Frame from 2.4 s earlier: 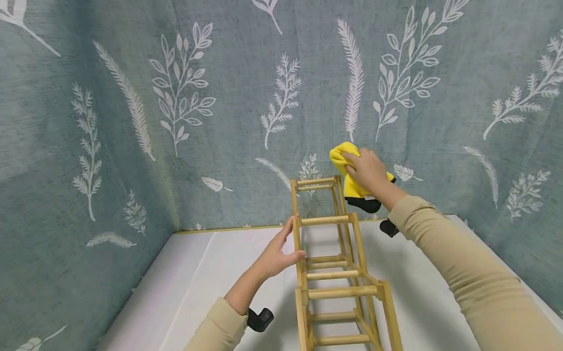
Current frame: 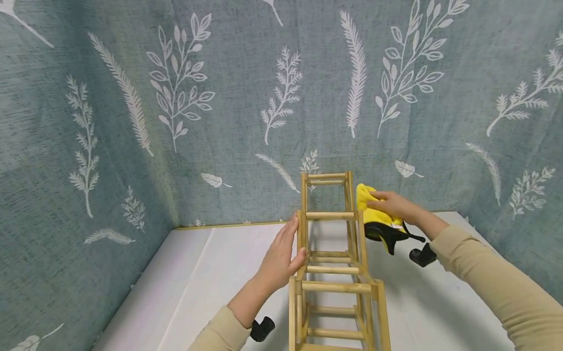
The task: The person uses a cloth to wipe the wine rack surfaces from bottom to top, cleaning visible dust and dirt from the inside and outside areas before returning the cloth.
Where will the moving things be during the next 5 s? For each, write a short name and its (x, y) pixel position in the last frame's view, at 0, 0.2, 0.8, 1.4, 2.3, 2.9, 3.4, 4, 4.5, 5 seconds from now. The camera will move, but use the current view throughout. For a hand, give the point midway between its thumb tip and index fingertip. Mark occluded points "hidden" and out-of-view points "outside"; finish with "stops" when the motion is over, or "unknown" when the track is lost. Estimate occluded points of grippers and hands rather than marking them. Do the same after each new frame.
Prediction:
wooden folding wine rack: (332, 264) (332, 263) (333, 263) (326, 257) (328, 239) (326, 232) (323, 230) (326, 230) (325, 224) (325, 224)
yellow and black cleaning cloth: (377, 218) (389, 232) (381, 235) (405, 248) (451, 215) (451, 242) (428, 251) (361, 280) stops
left hand: (294, 232) (288, 240) (293, 309) (250, 271) (247, 273) (237, 247) (235, 242) (236, 236) stops
right hand: (359, 194) (365, 207) (349, 214) (369, 224) (427, 186) (424, 213) (408, 230) (349, 254) (346, 243) (356, 259)

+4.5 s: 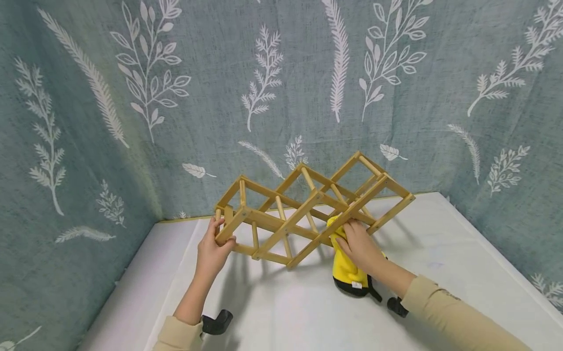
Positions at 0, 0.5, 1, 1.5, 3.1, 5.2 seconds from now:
yellow and black cleaning cloth: (347, 259) (348, 261) (335, 242) (336, 247) (379, 222) (311, 227)
right hand: (332, 230) (342, 245) (330, 233) (333, 235) (371, 215) (304, 216)

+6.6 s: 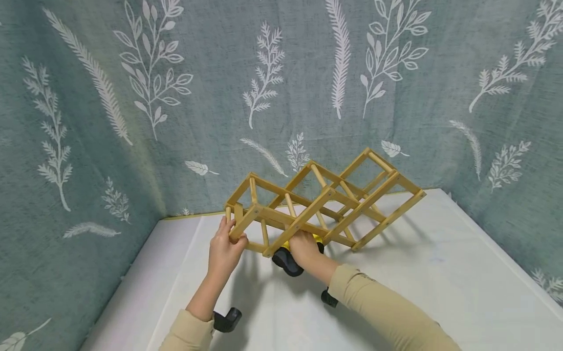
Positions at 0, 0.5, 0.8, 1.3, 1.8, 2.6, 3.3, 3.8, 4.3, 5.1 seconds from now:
wooden folding wine rack: (319, 205) (319, 204) (320, 204) (327, 207) (328, 209) (329, 207) (327, 206) (330, 205) (333, 207) hidden
yellow and black cleaning cloth: (293, 253) (294, 254) (295, 255) (297, 256) (316, 303) (267, 253) (269, 235) (271, 222) (299, 295) hidden

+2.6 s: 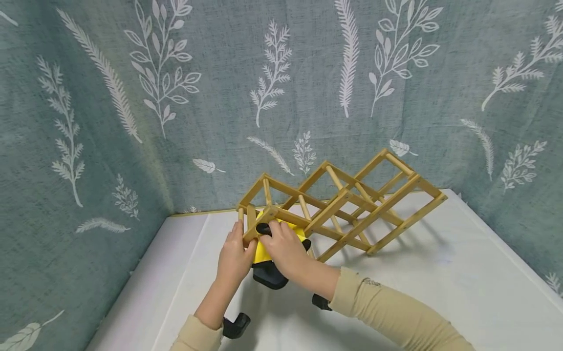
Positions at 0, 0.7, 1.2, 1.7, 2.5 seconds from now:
yellow and black cleaning cloth: (273, 252) (276, 233) (277, 221) (305, 294) hidden

